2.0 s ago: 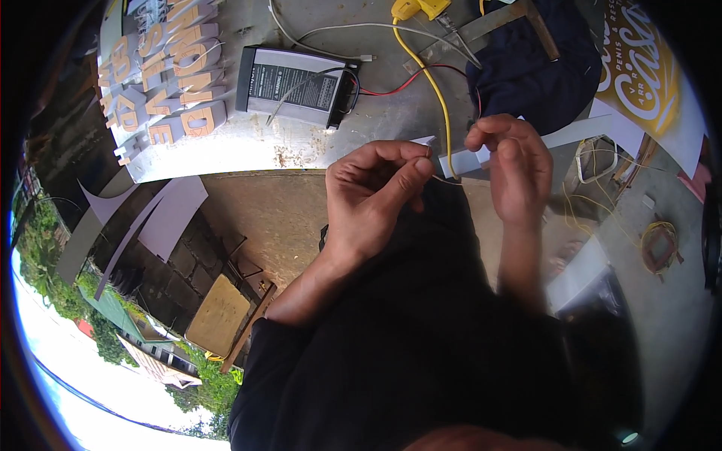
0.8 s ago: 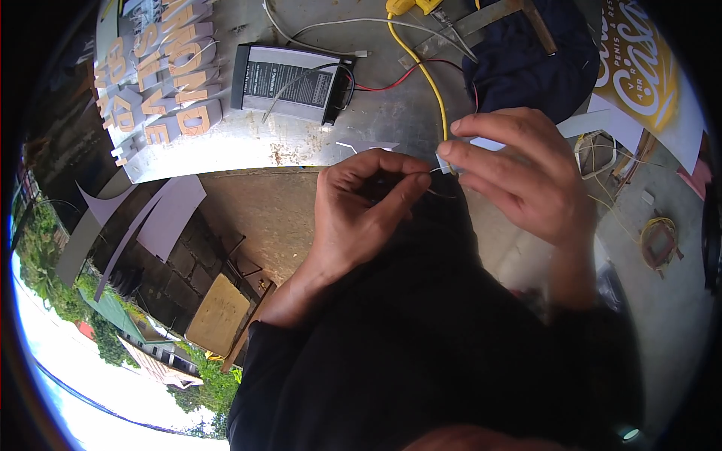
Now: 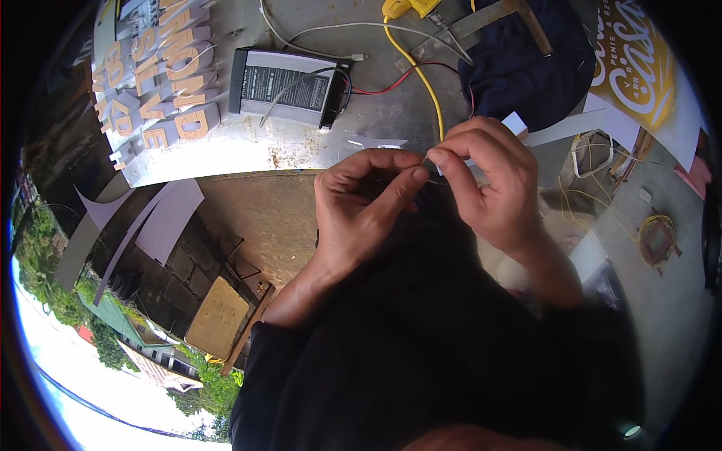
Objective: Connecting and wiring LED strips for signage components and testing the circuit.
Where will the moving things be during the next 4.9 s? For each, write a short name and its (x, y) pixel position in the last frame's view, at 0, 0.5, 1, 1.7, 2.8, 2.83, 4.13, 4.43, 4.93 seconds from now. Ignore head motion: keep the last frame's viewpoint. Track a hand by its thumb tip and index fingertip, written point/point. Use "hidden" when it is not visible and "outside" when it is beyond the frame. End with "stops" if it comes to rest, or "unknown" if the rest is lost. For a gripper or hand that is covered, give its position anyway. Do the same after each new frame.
white LED letter with thin lead wires: (378, 143) (362, 140) (428, 147) (391, 149) (376, 153) (363, 155) (284, 238) (396, 286) (411, 312)
left hand: (418, 173)/(416, 160) (416, 168)/(416, 163) (409, 155)/(416, 156) (417, 182)/(413, 177) (422, 196)/(425, 187) (417, 197)/(423, 190) (373, 255)/(367, 251) (377, 296)/(375, 285) (396, 299)/(390, 299)
right hand: (440, 148)/(451, 153) (463, 139)/(462, 121) (422, 172)/(424, 142) (446, 175)/(453, 167) (455, 200)/(463, 188) (452, 203)/(461, 192) (431, 254)/(433, 237) (469, 334)/(409, 358) (448, 325)/(454, 329)

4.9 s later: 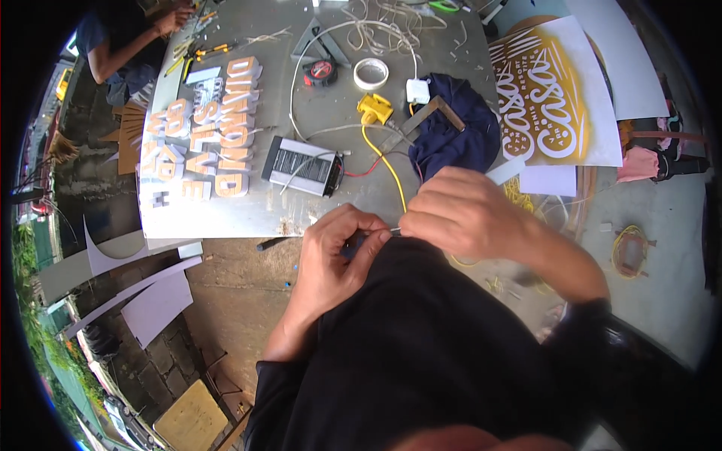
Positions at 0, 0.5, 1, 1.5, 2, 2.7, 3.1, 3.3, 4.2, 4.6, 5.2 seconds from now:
white LED letter with thin lead wires: (394, 230) (386, 217) (383, 225) (382, 207) (358, 186) (348, 209) (347, 249) (370, 229) (391, 213) (406, 212) (395, 210)
left hand: (384, 234)/(380, 230) (376, 224)/(372, 222) (381, 228)/(376, 226) (370, 217)/(364, 215) (341, 181)/(350, 185) (344, 208)/(350, 208) (339, 209)/(343, 212) (329, 203)/(334, 208) (379, 216)/(376, 217) (384, 202)/(383, 203) (377, 203)/(375, 200)
right hand: (419, 230)/(421, 222) (420, 222)/(405, 193) (405, 233)/(402, 222) (399, 196)/(403, 191) (377, 198)/(375, 186) (359, 205)/(353, 203) (368, 221)/(367, 218) (414, 213)/(415, 211) (413, 186)/(427, 189) (415, 187)/(420, 187) (428, 167)/(413, 168)

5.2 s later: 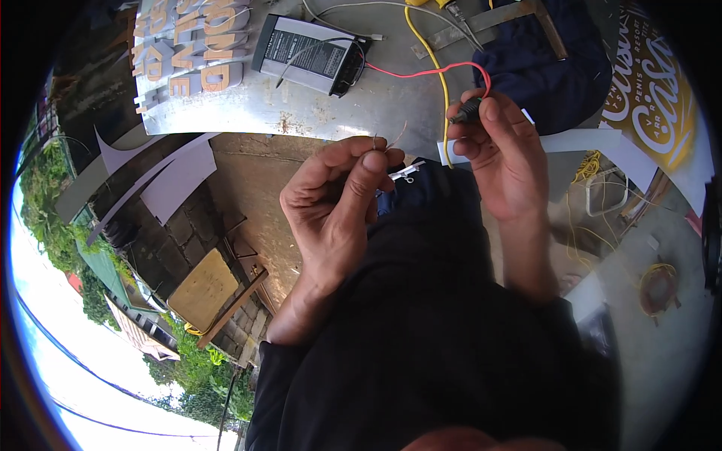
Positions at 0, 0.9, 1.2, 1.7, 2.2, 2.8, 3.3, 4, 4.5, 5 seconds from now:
white LED letter with thin lead wires: (406, 171) (395, 139) (406, 147) (388, 144) (404, 116) (449, 130) (443, 122) (442, 110) (436, 112) (435, 110)
black and green DC plug on red cable: (467, 112) (465, 125) (467, 129) (460, 92) (489, 76) (466, 72) (448, 66) (466, 79) stops
left hand: (374, 154)/(377, 142) (400, 157)/(399, 157) (399, 156)/(400, 157) (359, 110)/(370, 113) (385, 104)/(404, 113) (356, 87)/(366, 89) (394, 88)/(397, 90) (420, 92)/(423, 94) stops
right hand: (494, 103)/(467, 95) (479, 115)/(456, 102) (481, 119)/(458, 105) (475, 84)/(455, 76) (506, 74)/(488, 65) (479, 63)/(467, 57) (459, 57)/(445, 53) (480, 69)/(458, 65) stops

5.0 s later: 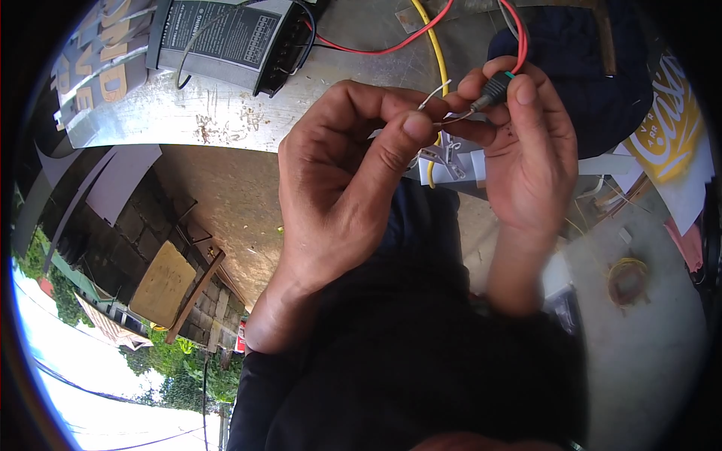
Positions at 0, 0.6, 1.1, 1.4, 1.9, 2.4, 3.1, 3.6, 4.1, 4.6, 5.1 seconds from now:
white LED letter with thin lead wires: (443, 156) (438, 153) (433, 144) (434, 142) (432, 145) (430, 144) (444, 146) (452, 149) (449, 151) (437, 153) (428, 157)
black and green DC plug on red cable: (494, 90) (487, 86) (488, 80) (530, 59) (530, 59) (530, 59) (530, 59) (530, 59) (531, 74) (491, 155) (498, 113)
left hand: (421, 121)/(422, 117) (407, 115)/(409, 112) (376, 103)/(388, 105) (374, 114)/(387, 118) (405, 171)/(401, 150) (411, 204)/(399, 196) (417, 205)/(389, 188) (400, 163)/(393, 143) (320, 123)/(340, 107) (377, 169)/(380, 140) (375, 179)/(375, 152)
right hand: (535, 86)/(489, 65) (524, 78)/(477, 61) (507, 63)/(490, 47) (495, 98)/(542, 56) (465, 180)/(468, 167) (444, 196)/(449, 206) (448, 196)/(450, 190) (535, 69)/(551, 63) (529, 71)/(543, 60) (512, 133)/(461, 113) (512, 128)/(471, 78)

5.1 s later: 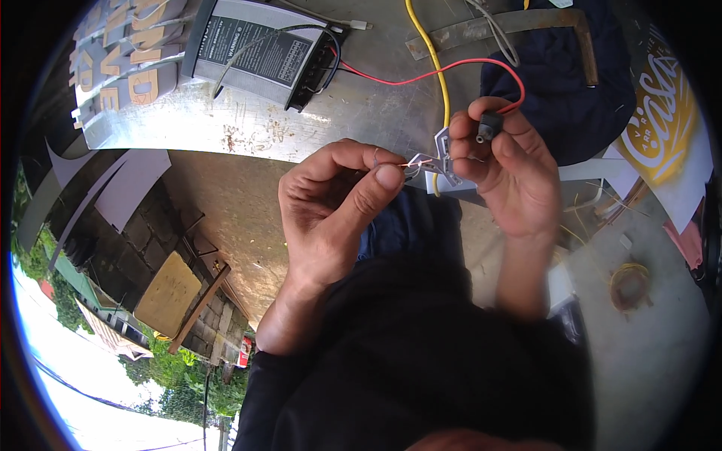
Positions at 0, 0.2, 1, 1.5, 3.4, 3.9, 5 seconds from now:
black and green DC plug on red cable: (489, 126) (485, 121) (486, 118) (471, 125) (477, 117) (473, 120) (450, 120)
left hand: (395, 179)/(394, 158) (404, 169)/(403, 153) (395, 161)/(392, 148) (415, 167)/(416, 151) (412, 147)/(406, 140) (415, 149)/(407, 142) (410, 148)/(400, 126)
right hand: (500, 137)/(467, 99) (505, 124)/(472, 94) (513, 122)/(478, 87) (502, 124)/(460, 99) (500, 121)/(472, 85) (493, 127)/(474, 88) (467, 128)/(460, 93)

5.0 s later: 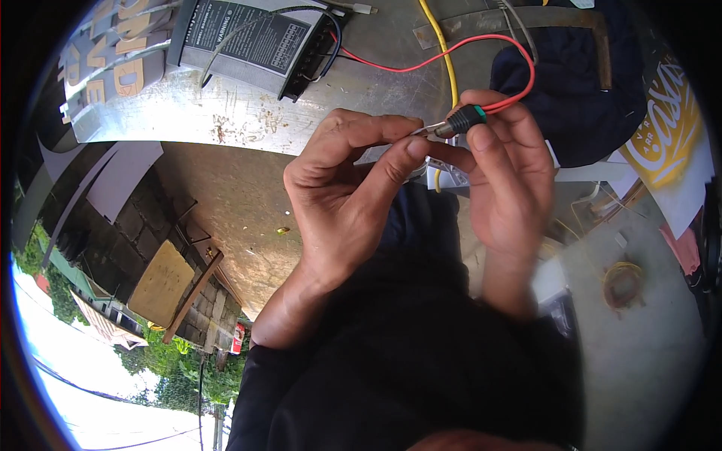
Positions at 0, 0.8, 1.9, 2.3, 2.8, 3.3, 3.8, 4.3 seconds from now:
white LED letter with thin lead wires: (444, 167) (441, 172) (448, 169) (451, 169) (454, 169) (454, 168) (457, 170) (461, 170)
left hand: (417, 148)/(407, 123) (395, 143)/(396, 118) (406, 139)/(410, 107) (402, 147)/(412, 117) (398, 145)/(415, 123) (400, 143)/(414, 123) (407, 140)/(424, 123) (411, 141)/(425, 128)

